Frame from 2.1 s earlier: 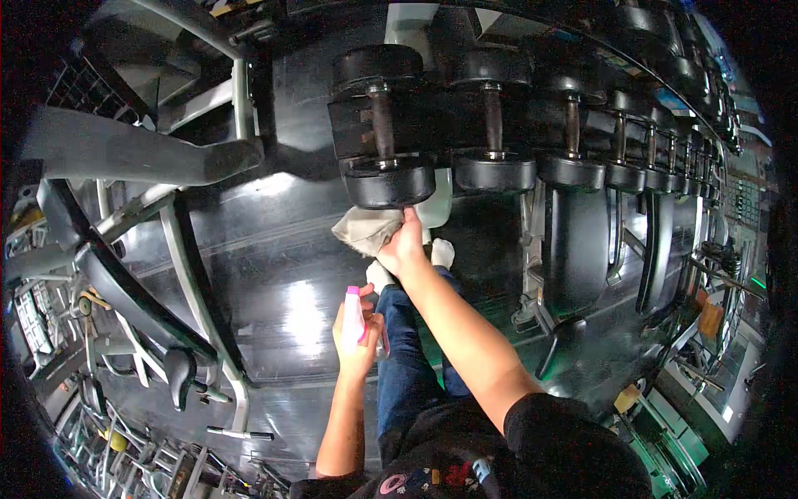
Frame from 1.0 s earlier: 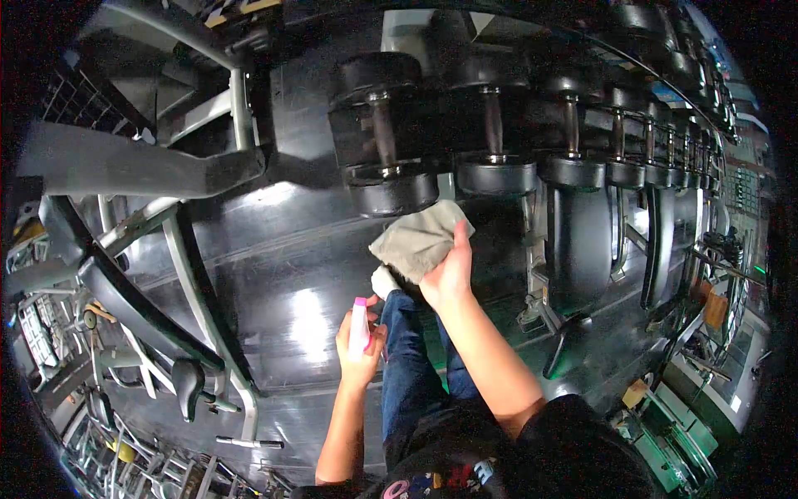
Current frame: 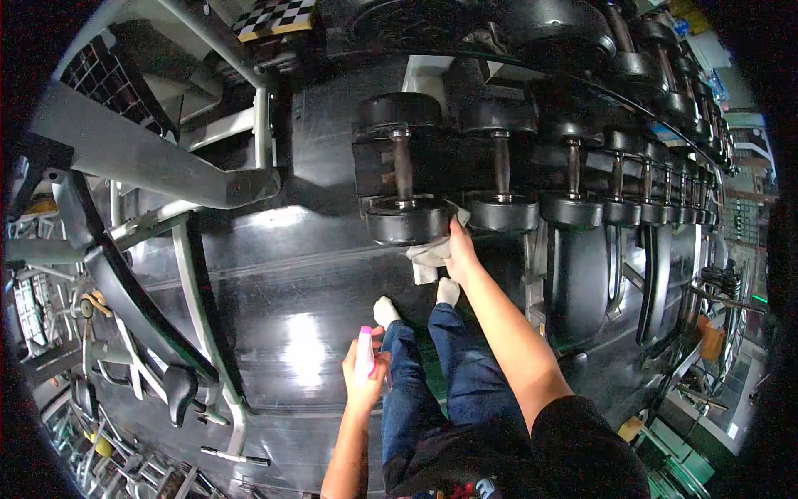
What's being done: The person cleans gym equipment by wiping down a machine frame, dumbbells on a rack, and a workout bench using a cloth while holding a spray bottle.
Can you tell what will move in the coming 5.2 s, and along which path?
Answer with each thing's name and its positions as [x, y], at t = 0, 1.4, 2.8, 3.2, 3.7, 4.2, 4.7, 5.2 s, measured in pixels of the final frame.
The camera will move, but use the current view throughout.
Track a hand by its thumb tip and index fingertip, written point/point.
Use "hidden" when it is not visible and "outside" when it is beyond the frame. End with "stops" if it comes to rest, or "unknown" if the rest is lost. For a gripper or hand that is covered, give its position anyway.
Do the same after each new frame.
grey cleaning cloth: [433, 253] [379, 194] [412, 186] [420, 214] [394, 213] [457, 250] [439, 288] [439, 300]
spray bottle with pink and white nozzle: [367, 356] [374, 363] [375, 352] [380, 351] [395, 350] [383, 353] [391, 351] [393, 353]
left hand: [383, 357]/[376, 343] [390, 361]/[384, 351] [391, 353]/[383, 344] [395, 352]/[389, 342] [413, 351]/[405, 340] [402, 354]/[394, 344] [413, 351]/[406, 341] [416, 353]/[410, 343]
right hand: [455, 212]/[436, 219] [396, 203]/[404, 195] [426, 190]/[423, 183] [387, 246]/[374, 225] [385, 253]/[377, 243] [452, 279]/[442, 267] [455, 276]/[448, 270] [445, 311]/[442, 286]

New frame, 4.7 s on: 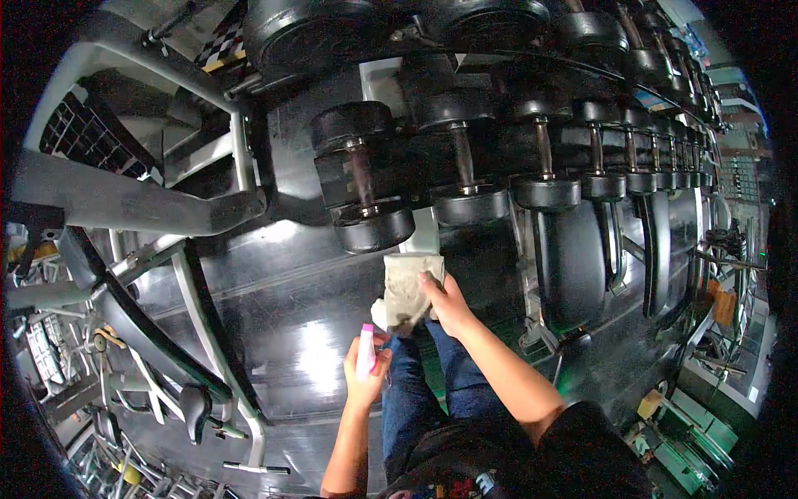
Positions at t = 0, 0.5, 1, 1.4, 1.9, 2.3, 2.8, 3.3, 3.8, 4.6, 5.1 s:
grey cleaning cloth: [409, 289] [409, 302] [420, 307] [500, 264] [541, 209] [530, 216] [527, 216] [481, 96] [425, 96] [481, 124] [401, 96]
spray bottle with pink and white nozzle: [367, 354] [365, 357] [368, 348] [437, 293] [495, 223] [498, 197] [474, 205] [473, 230] [473, 250] [464, 265] [461, 260]
left hand: [388, 353]/[380, 344] [389, 355]/[381, 346] [391, 346]/[383, 339] [457, 286]/[451, 280] [515, 215]/[506, 214] [517, 192]/[509, 190] [494, 197]/[480, 190] [491, 224]/[478, 210] [492, 244]/[476, 224] [480, 260]/[471, 249] [475, 255]/[466, 237]
right hand: [422, 275]/[418, 270] [415, 312]/[411, 287] [437, 306]/[431, 297] [513, 258]/[502, 255] [555, 206]/[541, 206] [541, 212]/[530, 210] [541, 210]/[529, 210] [465, 99]/[461, 85] [410, 132]/[412, 128] [480, 94]/[469, 102] [403, 101]/[410, 99]

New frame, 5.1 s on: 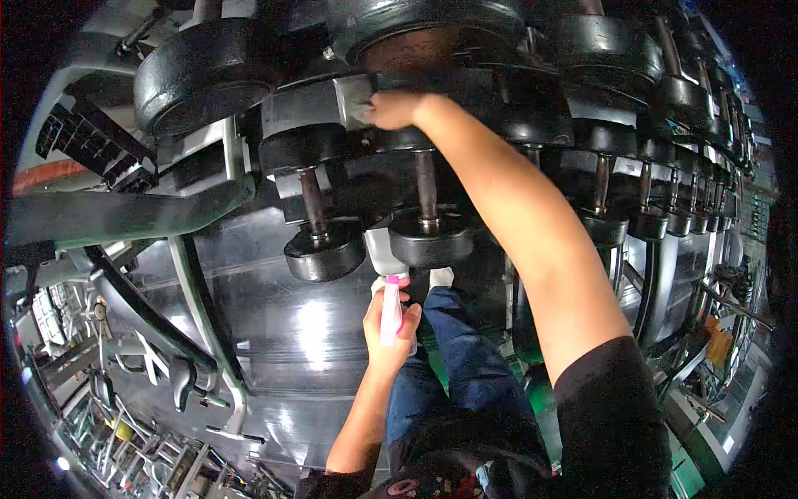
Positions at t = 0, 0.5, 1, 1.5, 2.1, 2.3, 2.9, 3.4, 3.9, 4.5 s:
grey cleaning cloth: [360, 111] [422, 83] [470, 195] [411, 184] [352, 165] [365, 159] [403, 162] [446, 184] [484, 198] [454, 203]
spray bottle with pink and white nozzle: [393, 312] [387, 324] [379, 324] [381, 334] [364, 340] [360, 343] [367, 335] [380, 341] [380, 324] [380, 330]
left hand: [410, 308]/[403, 288] [408, 322]/[396, 301] [400, 322]/[391, 311] [403, 335]/[394, 317] [386, 340]/[376, 325] [382, 343]/[375, 321] [388, 335]/[380, 327] [403, 342]/[393, 330] [403, 326]/[394, 317] [402, 328]/[394, 320]
right hand: [357, 120]/[375, 112] [424, 75]/[441, 78] [486, 187]/[476, 185] [405, 202]/[413, 191] [357, 183]/[365, 176] [376, 163]/[378, 162] [417, 171]/[414, 155] [461, 175]/[453, 172] [476, 196]/[484, 177] [462, 198]/[458, 198]

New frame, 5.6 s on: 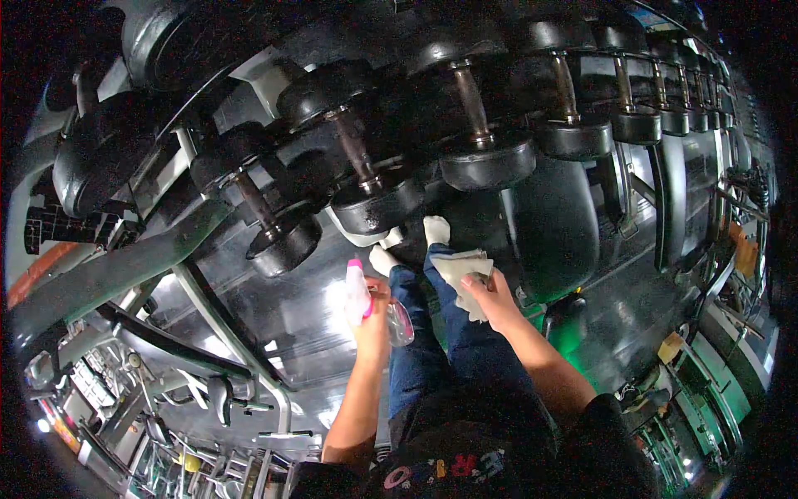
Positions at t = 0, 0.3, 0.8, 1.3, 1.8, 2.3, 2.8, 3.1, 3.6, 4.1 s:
grey cleaning cloth: [463, 277] [447, 213] [318, 219] [463, 232] [374, 201] [357, 187] [445, 236] [397, 184] [431, 180] [433, 203]
spray bottle with pink and white nozzle: [365, 297] [367, 305] [348, 326] [342, 334] [345, 338] [348, 343] [341, 327] [351, 293] [364, 272] [368, 270]
left hand: [385, 290]/[376, 285] [385, 298]/[377, 287] [365, 320]/[358, 311] [360, 329]/[351, 318] [362, 334]/[354, 325] [365, 338]/[357, 329] [361, 321]/[351, 311] [373, 291]/[353, 254] [385, 273]/[370, 242] [386, 273]/[378, 260]
right hand: [465, 276]/[463, 268] [445, 216]/[445, 204] [323, 247]/[325, 239] [462, 226]/[459, 213] [328, 214]/[315, 199] [330, 228]/[330, 224] [461, 223]/[457, 211] [400, 199]/[400, 173] [425, 189]/[423, 195] [427, 196]/[408, 190]

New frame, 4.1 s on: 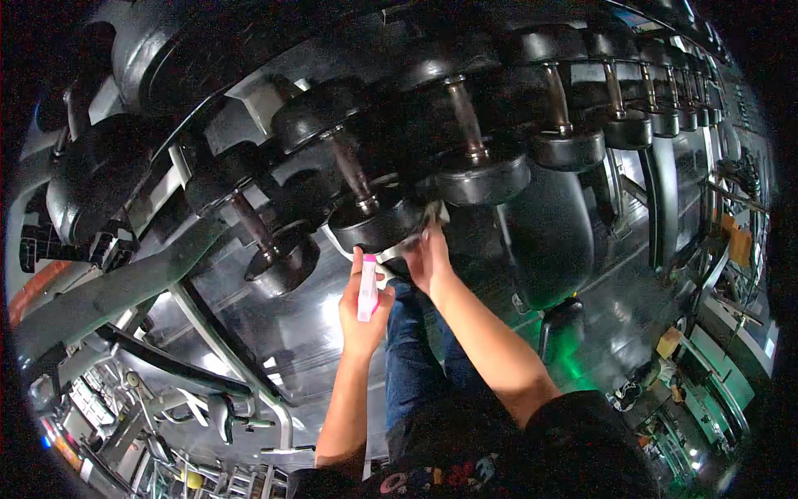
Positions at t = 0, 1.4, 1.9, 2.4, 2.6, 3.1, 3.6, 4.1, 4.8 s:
grey cleaning cloth: [430, 220] [436, 223] [372, 201] [395, 248] [456, 274] [506, 234] [546, 179] [537, 184] [545, 190]
spray bottle with pink and white nozzle: [369, 289] [355, 315] [348, 339] [342, 365] [361, 344] [442, 233] [476, 149] [485, 133] [503, 134]
left hand: [387, 292]/[379, 279] [375, 319]/[367, 305] [366, 342]/[359, 332] [367, 366]/[358, 356] [384, 346]/[375, 334] [474, 225]/[459, 216] [505, 147]/[483, 142] [514, 132]/[492, 135] [532, 137]/[511, 140]
right hand: [424, 213]/[405, 207] [449, 222]/[442, 216] [341, 240]/[333, 228] [415, 245]/[404, 234] [483, 253]/[465, 246] [527, 216]/[510, 215] [570, 165]/[552, 159] [558, 172]/[544, 165] [568, 181]/[555, 172]

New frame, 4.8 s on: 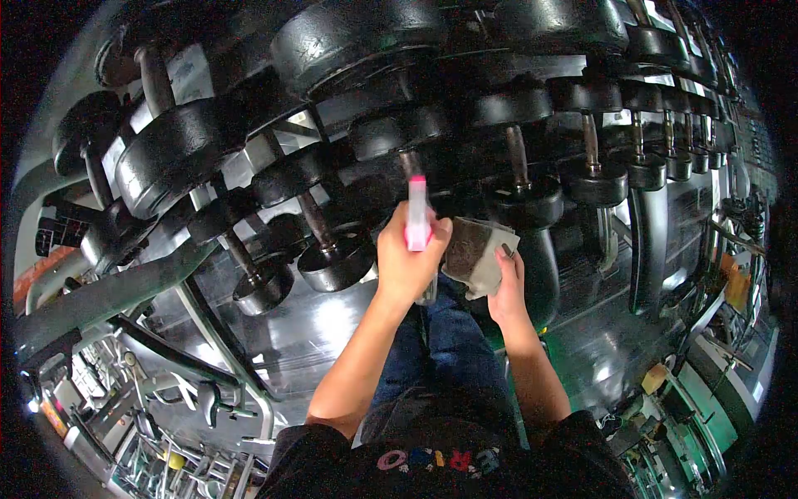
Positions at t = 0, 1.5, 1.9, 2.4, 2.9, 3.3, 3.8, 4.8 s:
grey cleaning cloth: [478, 256] [364, 115] [409, 122] [421, 83] [358, 100] [408, 148] [404, 163] [370, 198]
spray bottle with pink and white nozzle: [419, 220] [408, 278] [408, 280] [397, 273] [402, 275] [401, 274] [397, 272] [360, 291]
left hand: [444, 223]/[428, 223] [431, 282]/[421, 267] [429, 288]/[418, 264] [415, 282]/[401, 267] [418, 283]/[403, 258] [415, 285]/[401, 269] [415, 284]/[400, 265] [381, 294]/[372, 282]
right hand: [499, 250]/[494, 237] [349, 157]/[344, 141] [395, 152]/[378, 133] [387, 87]/[391, 77] [351, 105]/[359, 92] [418, 158]/[425, 147] [413, 152]/[427, 138] [369, 188]/[367, 184]

